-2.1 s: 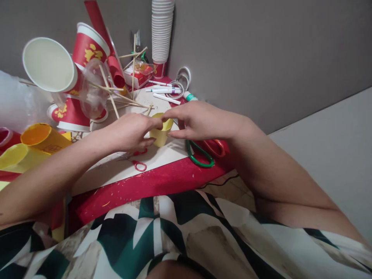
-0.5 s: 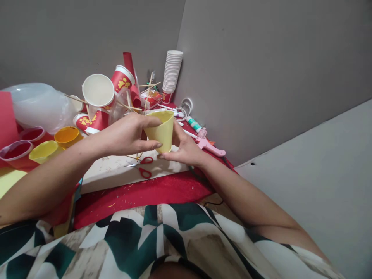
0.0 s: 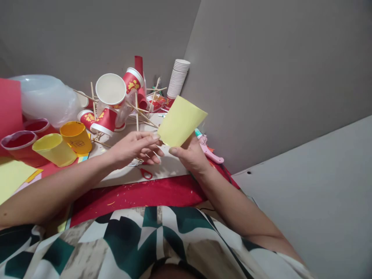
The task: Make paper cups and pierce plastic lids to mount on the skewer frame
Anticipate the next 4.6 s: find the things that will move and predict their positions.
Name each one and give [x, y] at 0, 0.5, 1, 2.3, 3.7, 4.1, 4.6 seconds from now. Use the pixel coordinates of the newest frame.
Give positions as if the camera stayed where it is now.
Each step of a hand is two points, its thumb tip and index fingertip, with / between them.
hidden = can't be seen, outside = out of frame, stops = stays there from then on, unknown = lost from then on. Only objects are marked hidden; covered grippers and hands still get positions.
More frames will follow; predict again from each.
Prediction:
yellow paper cup: [180, 123] [169, 130] [163, 134] [166, 129] [154, 119] [153, 119] [158, 116]
left hand: [163, 135]/[160, 144] [152, 131]/[172, 140] [146, 131]/[171, 145] [150, 140]/[153, 146] [151, 136]/[151, 140] [150, 135]/[149, 141] [148, 132]/[152, 139]
right hand: [166, 150]/[165, 129] [149, 159]/[155, 131] [147, 163]/[154, 132] [154, 156]/[164, 124] [173, 136]/[165, 144] [161, 143]/[158, 149] [168, 142]/[169, 144]

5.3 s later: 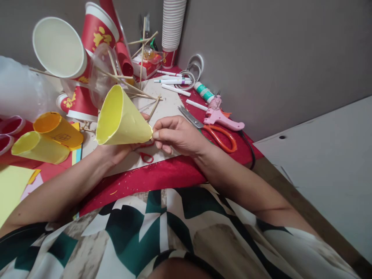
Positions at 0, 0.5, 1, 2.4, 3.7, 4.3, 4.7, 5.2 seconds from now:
yellow paper cup: [123, 119] [127, 122] [125, 120] [142, 133] [137, 116] [127, 115] [131, 119] [129, 118]
left hand: [137, 111]/[144, 119] [135, 120]/[142, 121] [131, 118]/[142, 116] [150, 129]/[158, 116] [143, 125]/[148, 122] [136, 120]/[142, 120] [138, 120]/[146, 123] [137, 122]/[144, 123]
right hand: [152, 137]/[154, 139] [151, 138]/[153, 141] [153, 130]/[154, 133] [151, 132]/[160, 137] [139, 152]/[144, 94] [151, 116]/[155, 131] [150, 125]/[156, 134] [149, 123]/[156, 134]

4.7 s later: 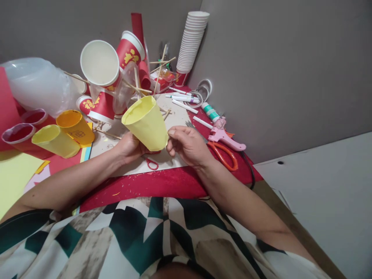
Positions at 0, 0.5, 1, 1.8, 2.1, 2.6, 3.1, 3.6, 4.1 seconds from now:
yellow paper cup: [147, 125] [146, 124] [157, 125] [171, 131] [158, 154] [154, 161] [152, 156] [152, 159] [148, 159]
left hand: [152, 127]/[159, 130] [153, 128]/[158, 130] [152, 128]/[152, 129] [133, 109]/[133, 115] [144, 142]/[149, 138] [146, 148]/[142, 159] [144, 141]/[142, 148] [140, 147]/[146, 152] [135, 147]/[138, 153]
right hand: [165, 132]/[168, 142] [165, 131]/[168, 142] [179, 120]/[171, 121] [150, 155]/[156, 129] [145, 178]/[147, 160] [143, 181]/[144, 167] [144, 172]/[144, 154] [148, 170]/[152, 130] [144, 171]/[150, 126]

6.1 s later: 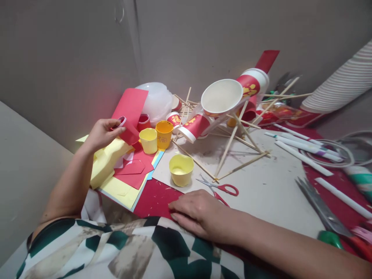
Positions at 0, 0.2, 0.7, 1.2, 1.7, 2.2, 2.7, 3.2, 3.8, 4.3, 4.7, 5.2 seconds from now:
red paper cup with pink rim: [128, 131] [124, 132] [186, 209] [238, 164] [236, 174] [243, 187] [303, 164] [332, 124] [346, 74] [287, 72] [252, 92] [251, 95]
left hand: [126, 130]/[123, 134] [119, 129]/[116, 132] [180, 185]/[174, 183] [199, 146]/[199, 137] [224, 199]/[228, 150] [227, 214]/[245, 154] [275, 198]/[270, 142] [285, 104]/[300, 108] [245, 86]/[336, 97] [187, 79]/[234, 72] [184, 80]/[226, 79] [181, 77]/[230, 70]
right hand: [173, 216]/[171, 217] [179, 215]/[171, 213] [206, 188]/[194, 170] [275, 184]/[260, 182] [279, 209]/[236, 175] [283, 220]/[228, 194] unknown

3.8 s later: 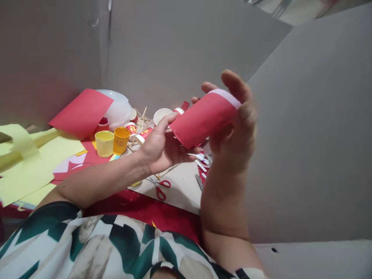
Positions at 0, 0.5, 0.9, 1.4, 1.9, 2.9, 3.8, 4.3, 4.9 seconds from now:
red paper cup with pink rim: [203, 119] [192, 113] [181, 118] [180, 120] [185, 117] [207, 149] [197, 163] [200, 157] [202, 156]
yellow paper cup: [104, 143] [104, 143] [104, 143] [104, 143] [104, 143] [104, 143] [104, 143] [111, 141] [124, 164]
left hand: [178, 115]/[203, 127] [151, 101]/[174, 106] [149, 101]/[170, 109] [147, 98]/[172, 105] [162, 104]/[185, 110] [167, 96]/[174, 110] [126, 102]/[129, 109] [110, 149]/[109, 141] [114, 166]/[107, 172]
right hand: [233, 109]/[219, 75] [200, 108]/[203, 84] [183, 122]/[191, 92] [182, 122]/[194, 92] [177, 118]/[196, 76] [217, 148]/[215, 146] [201, 163]/[204, 161] [203, 157]/[206, 157] [204, 154]/[203, 145]

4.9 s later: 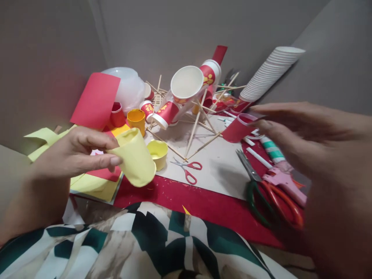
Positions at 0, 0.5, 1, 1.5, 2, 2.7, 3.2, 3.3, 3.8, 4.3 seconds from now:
yellow paper cup: [135, 157] [165, 200] [186, 173] [203, 167] [215, 168] [203, 180] [203, 182] [206, 183] [220, 161] [214, 154]
left hand: [123, 163]/[116, 169] [165, 186]/[157, 198] [189, 174]/[188, 180] [194, 178]/[190, 181] [204, 170]/[210, 158] [197, 168]/[190, 172] [197, 168]/[189, 172] [203, 169]/[196, 171] [219, 184]/[226, 130] [216, 173]/[212, 137]
right hand: [255, 125]/[253, 110] [177, 190]/[175, 190] [195, 175]/[192, 175] [218, 160]/[214, 153] [216, 157]/[211, 162] [209, 170]/[205, 175] [206, 170]/[203, 174] [210, 168]/[207, 175] [224, 146]/[226, 154] [259, 132]/[234, 136]

